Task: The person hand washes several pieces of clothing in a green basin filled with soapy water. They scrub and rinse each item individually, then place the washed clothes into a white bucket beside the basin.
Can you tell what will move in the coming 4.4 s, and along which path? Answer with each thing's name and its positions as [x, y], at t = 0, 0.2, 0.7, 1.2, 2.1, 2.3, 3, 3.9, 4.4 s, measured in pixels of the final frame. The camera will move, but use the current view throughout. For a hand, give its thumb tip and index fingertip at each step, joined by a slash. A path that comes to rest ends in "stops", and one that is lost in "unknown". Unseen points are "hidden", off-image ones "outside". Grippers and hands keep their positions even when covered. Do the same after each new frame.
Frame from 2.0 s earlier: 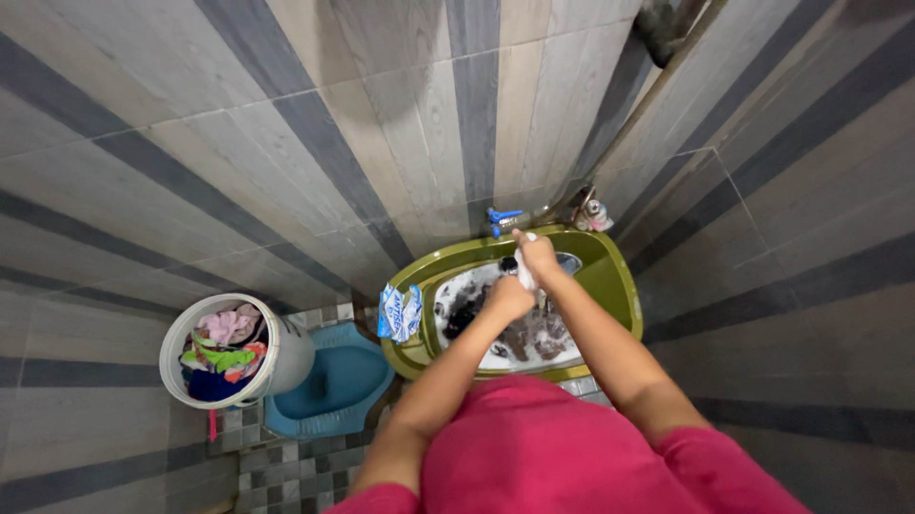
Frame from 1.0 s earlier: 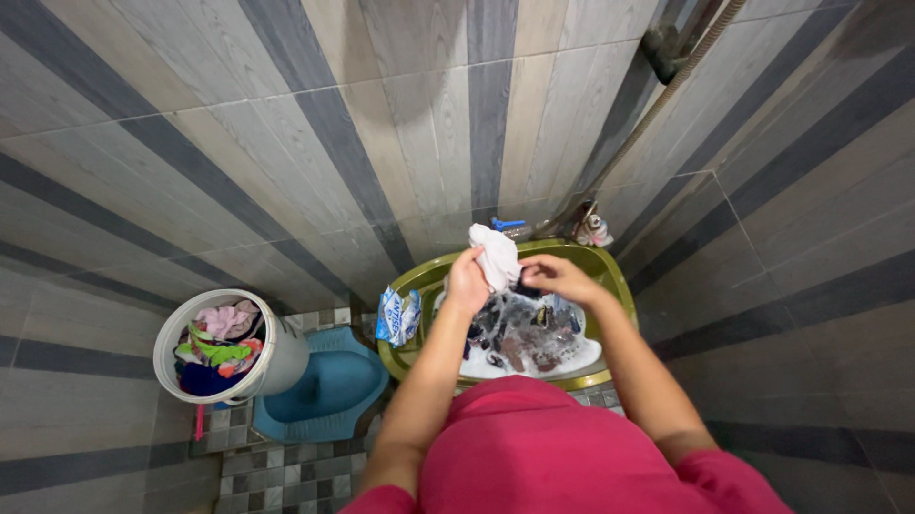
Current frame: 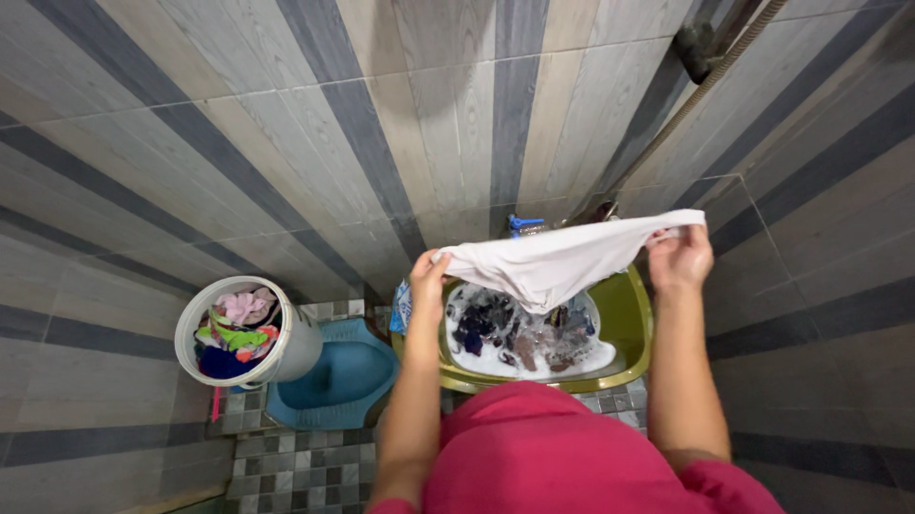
white garment: [550, 266] [551, 262] [510, 307] [508, 285] [597, 298] [588, 304] [548, 320] [558, 285] [565, 304]
left hand: [448, 256]/[448, 251] [446, 253]/[444, 247] [530, 276]/[531, 260] [441, 267]/[450, 247] [554, 331]/[552, 317] [552, 343]/[556, 327] [559, 296]/[577, 309] [558, 278]/[565, 281] [558, 269]/[575, 277]
right hand: [696, 219]/[688, 216] [689, 226]/[684, 217] [525, 277]/[529, 260] [579, 293]/[576, 284] [612, 301]/[612, 289] [583, 326]/[584, 305] [543, 305]/[548, 312] [548, 266]/[557, 274] [572, 253]/[568, 265]

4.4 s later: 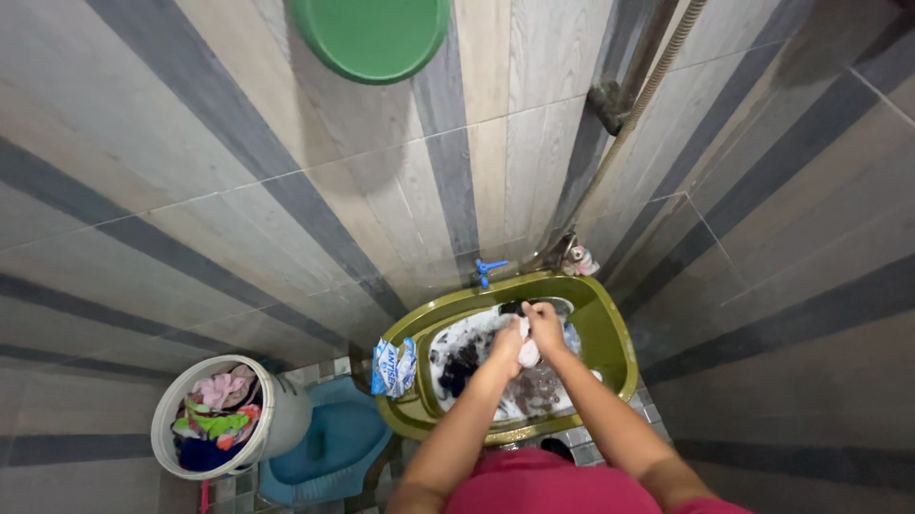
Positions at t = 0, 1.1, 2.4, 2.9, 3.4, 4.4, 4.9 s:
white garment: [528, 347] [502, 328] [466, 331] [504, 325] [502, 315] [508, 340] [491, 322]
left hand: [516, 313]/[533, 318] [494, 298]/[512, 299] [488, 306]/[505, 308] [487, 301]/[502, 311] [490, 309]/[493, 321] [509, 306]/[515, 314] [485, 303]/[502, 308]
right hand: [524, 297]/[525, 308] [496, 294]/[498, 296] [461, 336]/[465, 329] [507, 291]/[501, 293] [490, 299]/[492, 298] [520, 290]/[505, 293] [456, 329]/[458, 332]

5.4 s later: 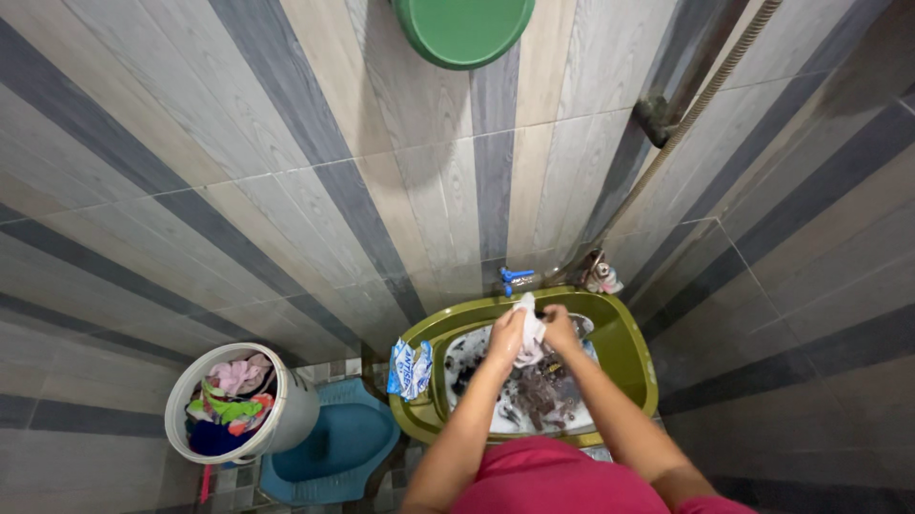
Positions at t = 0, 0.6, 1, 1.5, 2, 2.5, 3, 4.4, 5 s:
white garment: [529, 333] [494, 338] [525, 319] [539, 317] [518, 330] [535, 309] [525, 314] [566, 349] [574, 360]
left hand: [521, 312]/[531, 314] [510, 319]/[527, 325] [512, 294]/[527, 298] [532, 311]/[524, 311] [511, 312]/[529, 313] [536, 321]/[534, 314] [517, 309]/[522, 307] [510, 324]/[510, 317] [538, 358]/[524, 347]
right hand: [532, 306]/[539, 304] [477, 341]/[484, 338] [531, 297]/[526, 302] [539, 294]/[528, 284] [512, 316]/[509, 314] [543, 305]/[549, 313] [537, 310]/[538, 326] [620, 348]/[616, 339] [655, 324]/[652, 317]

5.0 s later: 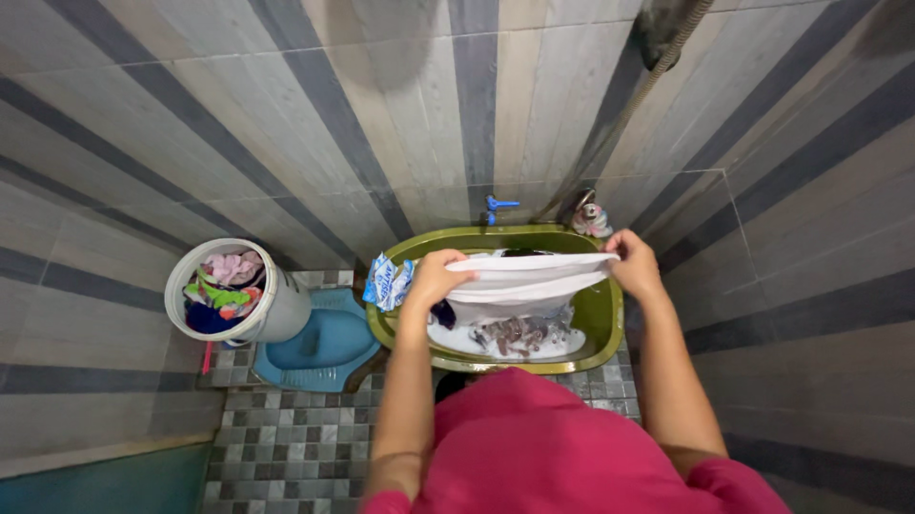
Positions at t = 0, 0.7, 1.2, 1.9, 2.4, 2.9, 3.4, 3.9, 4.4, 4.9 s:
white garment: [518, 283] [497, 251] [482, 262] [467, 259] [481, 258] [505, 275] [484, 265] [513, 298] [515, 279] [509, 278]
left hand: [478, 275]/[468, 263] [507, 244]/[508, 244] [475, 251]/[460, 241] [441, 223]/[461, 222] [424, 242]/[420, 240] [506, 267]/[504, 243] [472, 248]/[466, 242] [468, 309]/[463, 313] [501, 326]/[505, 308] [509, 313]/[505, 318]
right hand: [609, 258]/[608, 250] [480, 264]/[479, 258] [474, 258]/[471, 243] [466, 256]/[461, 251] [530, 206]/[533, 200] [492, 254]/[492, 236] [548, 266]/[544, 254] [546, 305]/[549, 299] [533, 306]/[524, 292] [505, 295]/[506, 284]

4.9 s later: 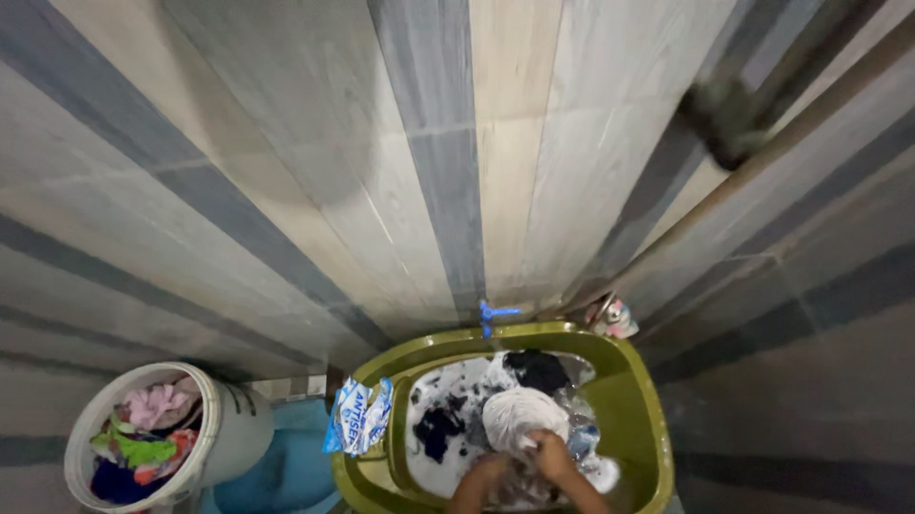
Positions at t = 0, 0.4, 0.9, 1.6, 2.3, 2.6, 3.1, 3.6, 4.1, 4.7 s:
white garment: [523, 418] [498, 446] [559, 431] [479, 424] [523, 423] [494, 403] [456, 411] [530, 395] [439, 413] [514, 434]
left hand: [529, 471]/[523, 471] [513, 394]/[533, 401] [562, 409]/[576, 415] [485, 386]/[512, 405] [511, 374]/[527, 389] [500, 391]/[489, 387] [470, 370]/[489, 366] [519, 382]/[525, 379] [480, 384]/[505, 393] [514, 390]/[533, 393]
right hand: [521, 444]/[520, 426] [497, 414]/[499, 415] [567, 361]/[527, 374] [457, 448]/[469, 425] [535, 368]/[509, 372] [497, 376]/[487, 377] [435, 407]/[453, 409] [557, 355]/[520, 362] [427, 428]/[436, 417] [525, 380]/[498, 386]

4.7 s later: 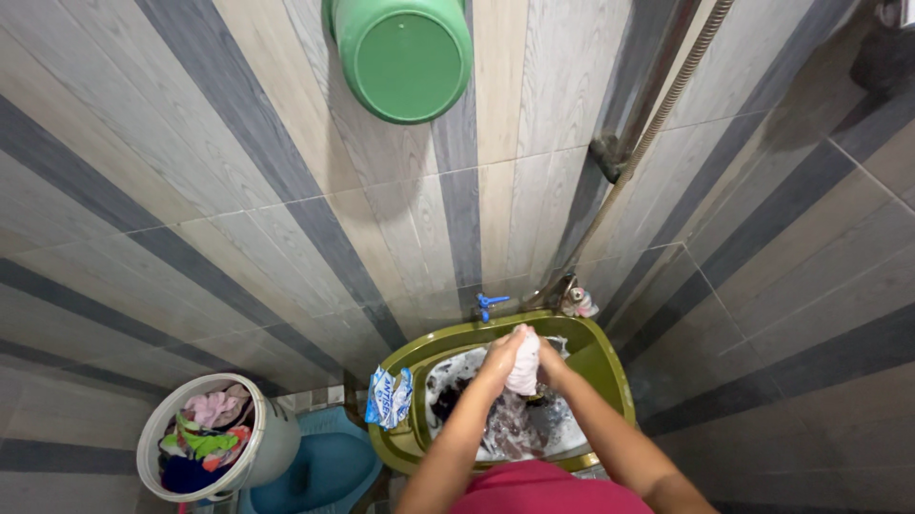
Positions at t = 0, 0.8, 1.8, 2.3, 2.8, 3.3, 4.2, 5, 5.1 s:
white garment: [523, 363] [522, 368] [524, 337] [532, 378] [527, 367] [491, 336] [498, 368] [517, 365] [512, 364]
left hand: [521, 330]/[533, 334] [494, 339]/[515, 344] [504, 335]/[497, 338] [500, 331]/[524, 340] [515, 328]/[533, 342] [491, 320]/[514, 323] [501, 347]/[514, 354] [499, 333]/[529, 352] [490, 331]/[521, 346]
right hand: [527, 327]/[508, 336] [465, 371]/[472, 372] [529, 318]/[533, 314] [481, 355]/[486, 360] [516, 327]/[507, 324] [491, 337]/[498, 345] [493, 347]/[490, 344] [514, 332]/[507, 330] [503, 334]/[500, 337]

